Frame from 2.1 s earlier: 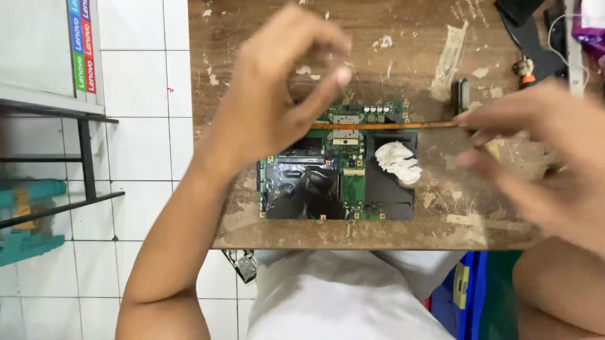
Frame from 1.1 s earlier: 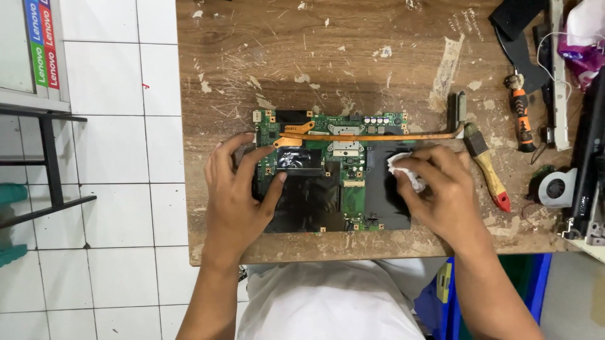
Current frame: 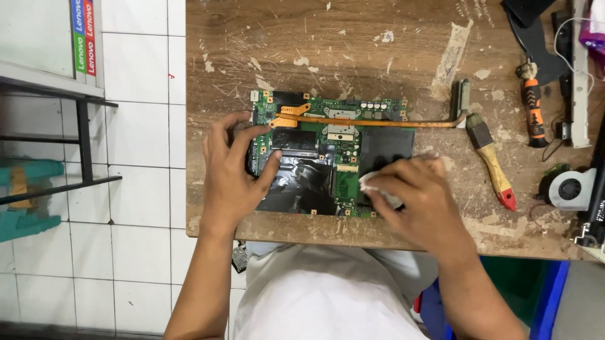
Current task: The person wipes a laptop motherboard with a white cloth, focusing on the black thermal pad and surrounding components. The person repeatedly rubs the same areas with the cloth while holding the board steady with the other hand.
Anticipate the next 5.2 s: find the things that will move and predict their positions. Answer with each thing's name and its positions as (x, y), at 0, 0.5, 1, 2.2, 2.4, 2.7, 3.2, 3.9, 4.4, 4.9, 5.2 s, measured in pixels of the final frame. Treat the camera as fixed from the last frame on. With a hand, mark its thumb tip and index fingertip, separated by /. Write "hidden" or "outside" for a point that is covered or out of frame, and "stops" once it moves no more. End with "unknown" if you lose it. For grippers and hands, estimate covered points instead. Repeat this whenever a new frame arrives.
white cloth: (375, 186) (360, 196) (373, 200) (359, 192) (387, 194) (333, 216) (328, 210) (333, 212) (306, 174) (300, 202) (281, 179)
green laptop motherboard with copper heat pipe: (331, 156) (332, 157) (333, 155) (325, 158) (322, 157) (318, 155) stops
left hand: (278, 150)/(267, 129) (281, 151)/(267, 129) (282, 151)/(268, 133) (277, 153)/(265, 135) (275, 154)/(265, 135) (273, 157)/(264, 135) (275, 157)/(265, 135) (274, 156)/(263, 135) (274, 156)/(265, 133) (258, 155)/(263, 135) (243, 164)/(258, 130)
right hand: (368, 192)/(367, 185) (368, 205)/(363, 200) (377, 208)/(372, 207) (366, 198)/(357, 196) (392, 205)/(382, 197) (334, 224)/(339, 220) (323, 210)/(326, 210) (331, 219)/(331, 217) (307, 181)/(305, 178) (305, 206)/(298, 202) (285, 185)/(279, 185)

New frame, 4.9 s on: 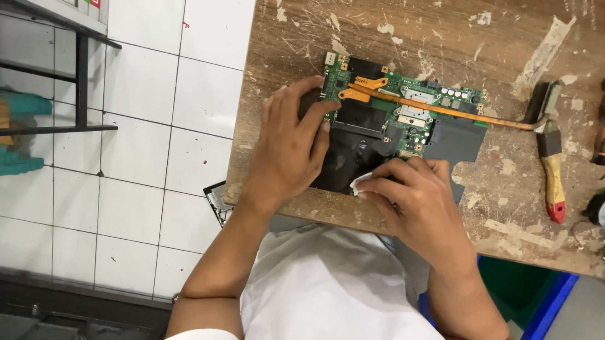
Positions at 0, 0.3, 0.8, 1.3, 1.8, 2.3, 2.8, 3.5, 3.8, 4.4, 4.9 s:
white cloth: (360, 183) (346, 156) (329, 138) (351, 182) (327, 179) (328, 156) (367, 142) (475, 139) (459, 145) (389, 108) (365, 67)
green laptop motherboard with copper heat pipe: (397, 131) (399, 136) (400, 138) stops
left hand: (324, 126)/(335, 105) (303, 133)/(333, 98) (306, 131)/(334, 99) (296, 129)/(333, 99) (304, 113)/(337, 106) (308, 112)/(338, 112) (306, 112)/(338, 113) (307, 110)/(337, 113) (305, 110)/(338, 112) (305, 113)/(337, 107) (312, 117)/(334, 95)
right hand: (362, 189)/(357, 183) (347, 163)/(341, 163) (332, 146)/(325, 146) (348, 192)/(346, 185) (331, 187)/(329, 190) (333, 166)/(332, 171) (368, 146)/(364, 149) (468, 144)/(468, 144) (449, 151)/(447, 150) (392, 115)/(394, 117) (370, 76)/(369, 73)

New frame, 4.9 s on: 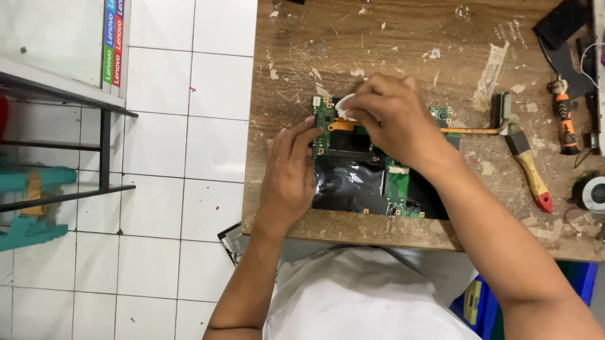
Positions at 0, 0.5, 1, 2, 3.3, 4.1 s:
white cloth: (344, 105) (348, 99) (346, 103) (337, 104) (338, 88) (355, 85)
right hand: (349, 111)/(349, 109) (354, 100)/(345, 102) (355, 110)/(346, 107) (354, 110)/(341, 109) (344, 94)/(346, 96) (362, 94)/(360, 95)

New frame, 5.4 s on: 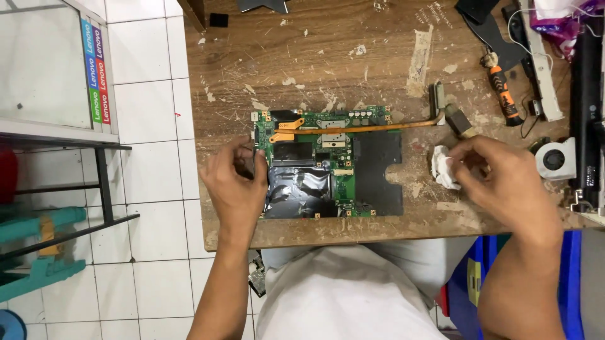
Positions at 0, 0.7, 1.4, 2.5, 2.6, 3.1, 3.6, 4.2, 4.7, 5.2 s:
white cloth: (443, 167) (435, 177) (430, 178) (424, 186) (424, 186) (387, 179) (295, 146) (290, 147) (274, 152) (423, 145)
left hand: (259, 152)/(249, 141) (242, 163)/(210, 152) (239, 167)/(222, 160) (242, 163)/(222, 153) (243, 162)/(222, 151) (249, 159)/(225, 143) (252, 159)/(230, 139) (252, 159)/(234, 138) (252, 158)/(236, 138) (253, 159)/(244, 140)
right hand: (458, 166)/(452, 159) (442, 176)/(443, 170) (430, 177)/(428, 159) (425, 186)/(420, 175) (426, 187)/(421, 176) (393, 180)/(388, 172) (300, 150)/(301, 149) (293, 148)/(294, 150) (285, 156)/(282, 156) (420, 133)/(421, 129)

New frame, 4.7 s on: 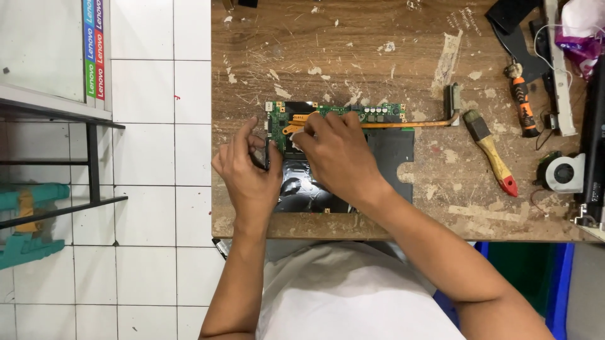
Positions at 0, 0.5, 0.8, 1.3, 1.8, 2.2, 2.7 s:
white cloth: (296, 139) (446, 145) (453, 175) (458, 175) stops
green laptop motherboard with copper heat pipe: (338, 158) (341, 157) (341, 158) (344, 159) (354, 159) (354, 153) (346, 147)
left hand: (270, 144)/(256, 121) (271, 144)/(264, 124) (275, 141)/(265, 125) (266, 139)/(257, 122) (260, 153)/(242, 131) (254, 165)/(238, 148) (252, 159)/(234, 150)
right hand: (305, 144)/(301, 144) (443, 134)/(444, 130) (452, 161)/(455, 157) (473, 166)/(479, 160) (503, 145)/(521, 121) (514, 151)/(530, 141) (511, 155)/(532, 150)

